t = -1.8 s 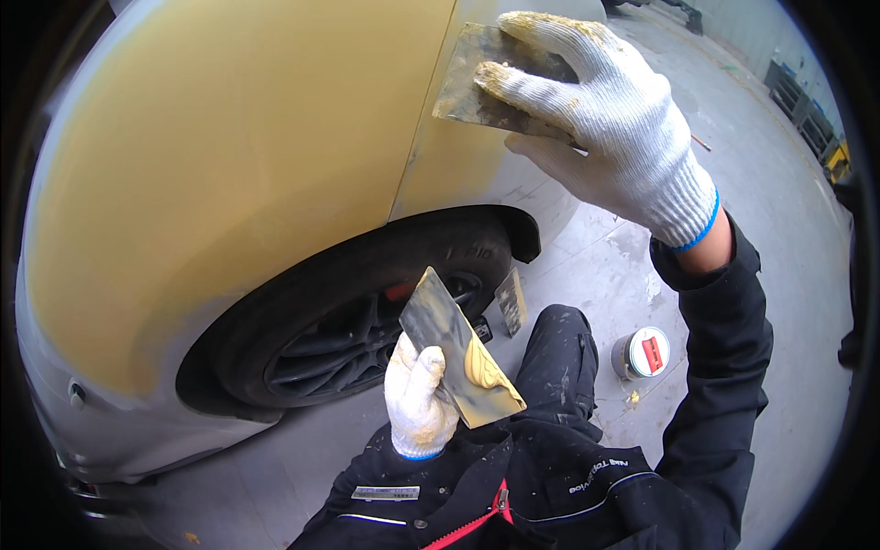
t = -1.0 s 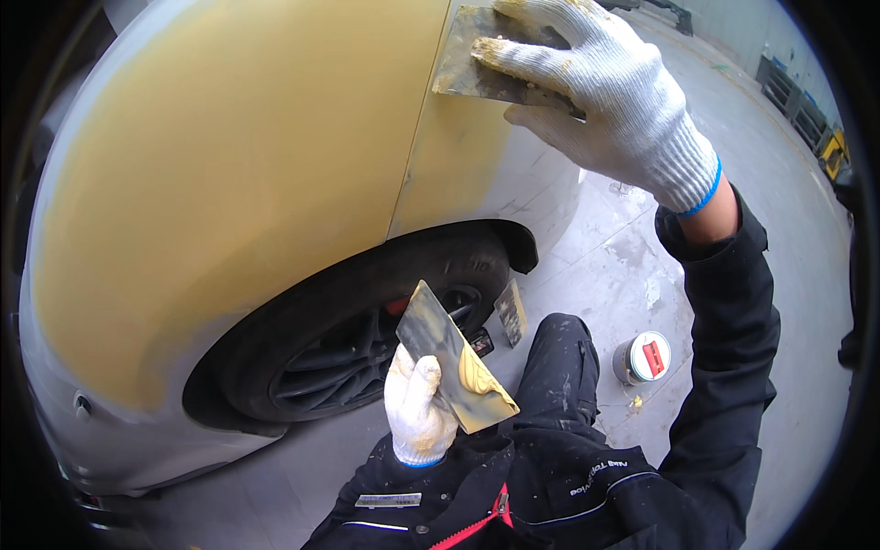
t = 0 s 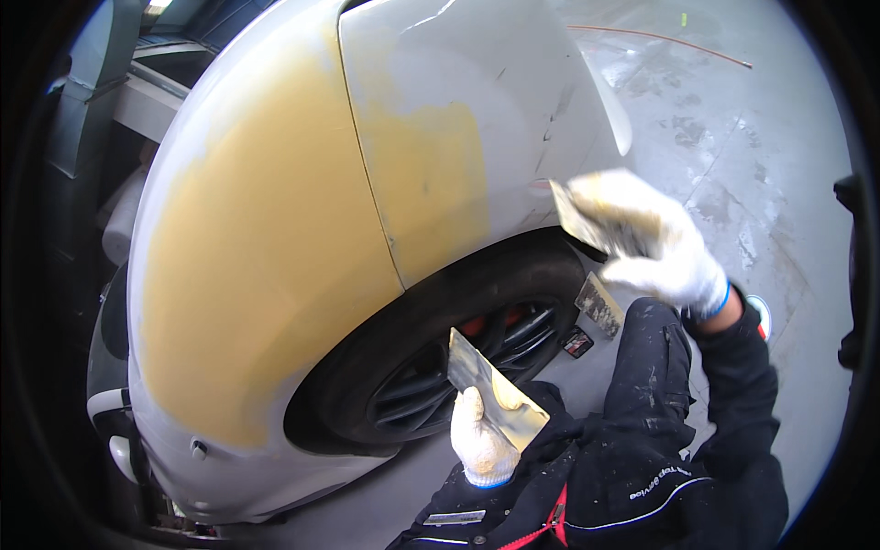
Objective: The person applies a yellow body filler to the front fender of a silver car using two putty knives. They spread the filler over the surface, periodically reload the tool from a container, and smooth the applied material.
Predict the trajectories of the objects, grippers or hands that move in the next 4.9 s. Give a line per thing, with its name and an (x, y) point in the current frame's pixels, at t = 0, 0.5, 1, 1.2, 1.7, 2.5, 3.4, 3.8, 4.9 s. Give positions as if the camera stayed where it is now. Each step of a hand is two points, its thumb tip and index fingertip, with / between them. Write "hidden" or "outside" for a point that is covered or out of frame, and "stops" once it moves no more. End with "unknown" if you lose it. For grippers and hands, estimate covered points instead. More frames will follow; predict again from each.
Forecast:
yellow-coated putty spreader: (594, 224) (610, 382) (617, 323) (613, 236) (478, 161) (489, 260) (482, 117) (417, 84) (561, 329)
gray steel putty spreader: (492, 390) (554, 370) (559, 366) (519, 377) (479, 388) (474, 402) (480, 404) (481, 401) (498, 404)
left hand: (461, 394)/(484, 378) (535, 378)/(542, 359) (531, 373)/(546, 353) (491, 389)/(504, 359) (452, 399)/(472, 373) (430, 409)/(449, 388) (439, 412)/(458, 392) (437, 410)/(455, 391) (455, 410)/(478, 388)
right hand: (606, 281)/(584, 204) (601, 415)/(584, 371) (638, 306)/(603, 308) (622, 242)/(610, 223) (541, 178)/(512, 131) (488, 298)/(484, 268) (532, 134)/(470, 78) (446, 78)/(402, 78) (569, 362)/(557, 307)

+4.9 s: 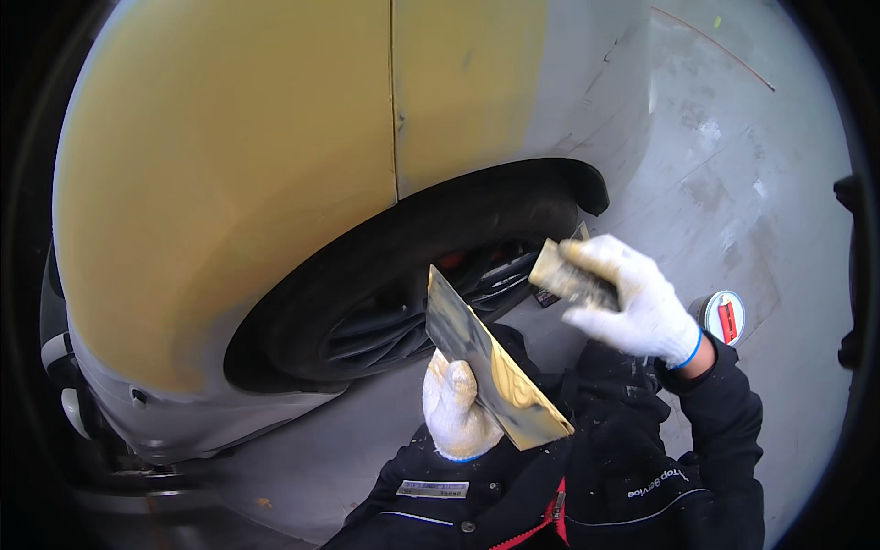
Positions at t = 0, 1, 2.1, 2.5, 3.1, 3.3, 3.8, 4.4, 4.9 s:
yellow-coated putty spreader: (571, 279) (537, 156) (463, 190) (490, 293) (511, 394) (523, 254) (483, 123) (482, 113) (475, 102)
gray steel putty spreader: (491, 362) (454, 372) (425, 377) (389, 382) (424, 369) (436, 381) (445, 377) (454, 370) (451, 371)
left hand: (436, 364)/(468, 340) (406, 368)/(430, 353) (381, 373)/(410, 360) (354, 380)/(383, 386) (382, 368)/(409, 350) (393, 383)/(420, 363) (398, 380)/(424, 359) (410, 376)/(434, 353) (410, 374)/(435, 349)
right hand: (575, 320)/(567, 252) (569, 124)/(565, 80) (455, 226)/(447, 173) (490, 311)/(486, 275) (530, 425)/(478, 383) (551, 291)/(514, 241) (484, 157)/(498, 103) (444, 99)/(495, 70) (475, 96)/(434, 96)

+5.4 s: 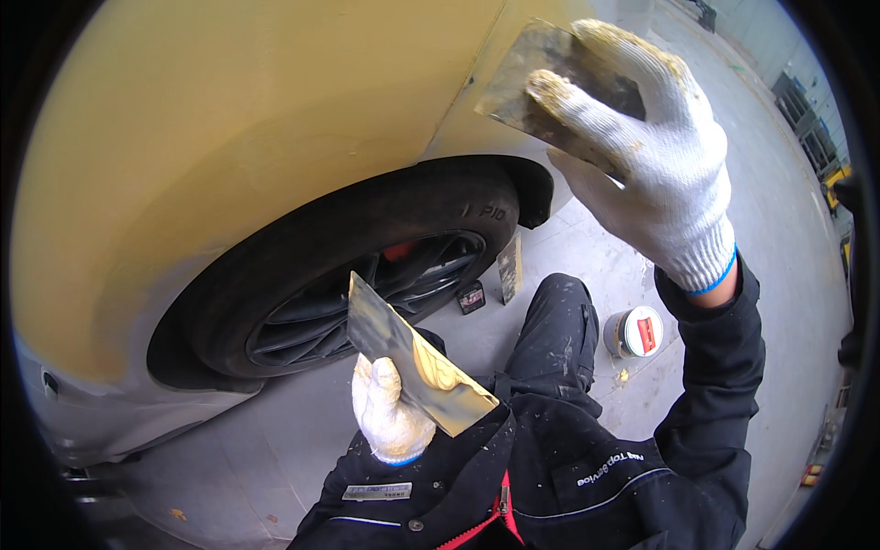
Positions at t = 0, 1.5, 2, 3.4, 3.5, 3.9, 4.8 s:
yellow-coated putty spreader: (557, 94) (418, 231) (401, 195) (458, 432) (462, 423) (590, 424) (660, 441)
gray steel putty spreader: (417, 357) (304, 437) (309, 441) (362, 409) (387, 401) (537, 389) (612, 470)
left hand: (371, 360)/(388, 332) (281, 450)/(287, 423) (287, 458)/(294, 431) (344, 418)/(348, 383) (365, 410)/(374, 375) (520, 399)/(524, 380) (626, 468)/(612, 462)
right hand: (577, 140)/(546, 80) (392, 269)/(442, 197) (360, 231)/(414, 171) (457, 466)/(423, 416) (473, 452)/(455, 411) (604, 415)/(595, 404) (661, 437)/(661, 431)

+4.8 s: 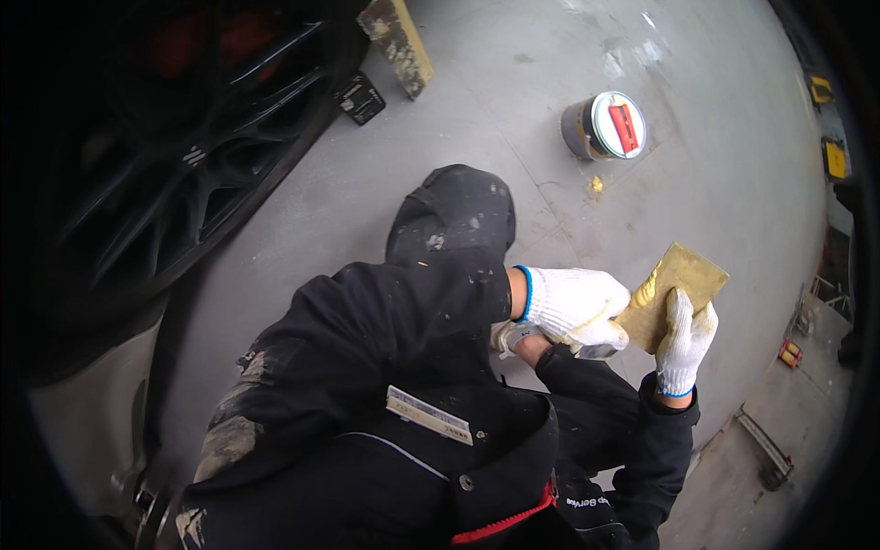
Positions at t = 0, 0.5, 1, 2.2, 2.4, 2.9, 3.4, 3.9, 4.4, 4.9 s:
yellow-coated putty spreader: (671, 296) (637, 273) (618, 224) (639, 238) (628, 249) (645, 240) (602, 264) (604, 256) (614, 259) (563, 290)
gray steel putty spreader: (605, 341) (611, 225) (589, 216) (601, 239) (595, 240) (598, 283) (597, 242) (591, 234) (573, 301) (587, 273)
left hand: (629, 342)/(603, 325) (612, 241)/(607, 240) (582, 232)/(570, 222) (592, 242)/(592, 246) (595, 233)/(595, 248) (606, 279)/(591, 293) (603, 256)/(599, 235) (588, 250)/(595, 229) (591, 298)/(588, 275) (595, 241)/(600, 245)
right hand: (675, 290)/(671, 279) (639, 283)/(639, 258) (628, 220)/(619, 217) (627, 244)/(629, 240) (624, 262)/(627, 259) (638, 250)/(643, 246) (614, 253)/(603, 246) (613, 251)/(612, 244) (620, 250)/(617, 241) (555, 302)/(552, 288)

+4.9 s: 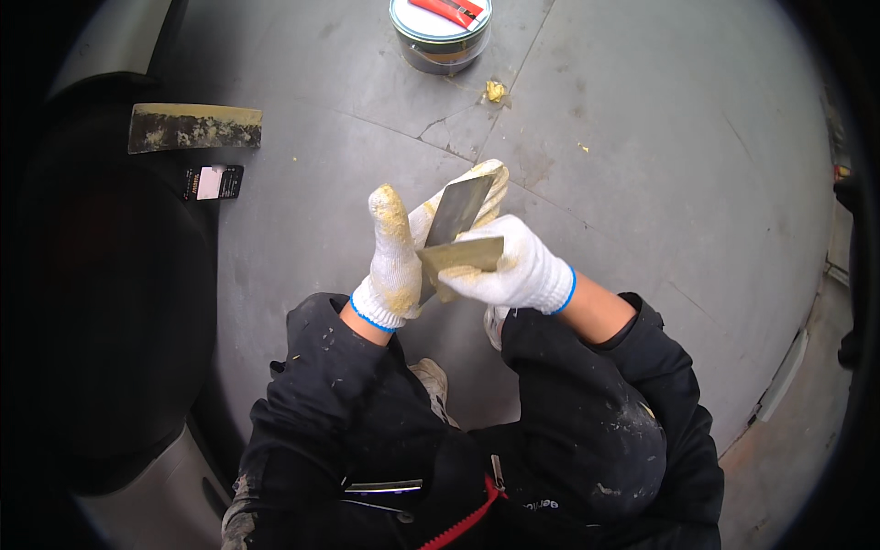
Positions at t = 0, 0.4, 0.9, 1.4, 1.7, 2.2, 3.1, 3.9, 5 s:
yellow-coated putty spreader: (461, 257) (545, 190) (532, 176) (502, 190) (484, 194) (479, 220) (472, 261) (504, 153) (607, 118)
gray steel putty spreader: (457, 220) (447, 180) (501, 211) (442, 194) (386, 187) (466, 185) (403, 184) (438, 180) (489, 104)
left hand: (395, 174)/(482, 163) (431, 154)/(431, 141) (513, 212)/(518, 222) (430, 164)/(448, 161) (395, 166)/(398, 165) (473, 190)/(460, 173) (409, 165)/(408, 163) (440, 192)/(436, 168) (477, 87)/(494, 113)
right hand: (452, 279)/(444, 261) (538, 178)/(526, 150) (535, 150)/(516, 145) (474, 190)/(472, 154) (457, 224)/(460, 205) (478, 273)/(472, 241) (458, 258)/(449, 218) (493, 142)/(487, 131) (592, 127)/(599, 105)

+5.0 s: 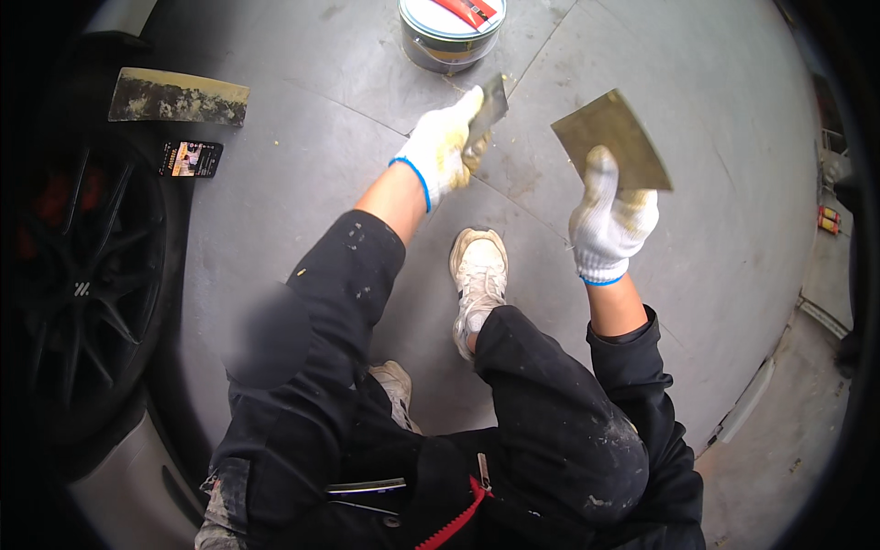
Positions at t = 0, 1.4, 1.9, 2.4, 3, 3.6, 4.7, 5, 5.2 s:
yellow-coated putty spreader: (612, 143) (450, 260) (133, 153) hidden (160, 0) (128, 25) (123, 28) (125, 29) (114, 34)
gray steel putty spreader: (487, 110) (376, 156) hidden hidden hidden hidden hidden hidden hidden
left hand: (477, 91)/(490, 120) (359, 248)/(370, 220) (249, 542)/(92, 315) unknown
right hand: (595, 150)/(605, 129) (431, 282)/(418, 221) (72, 107)/(146, 141) unknown

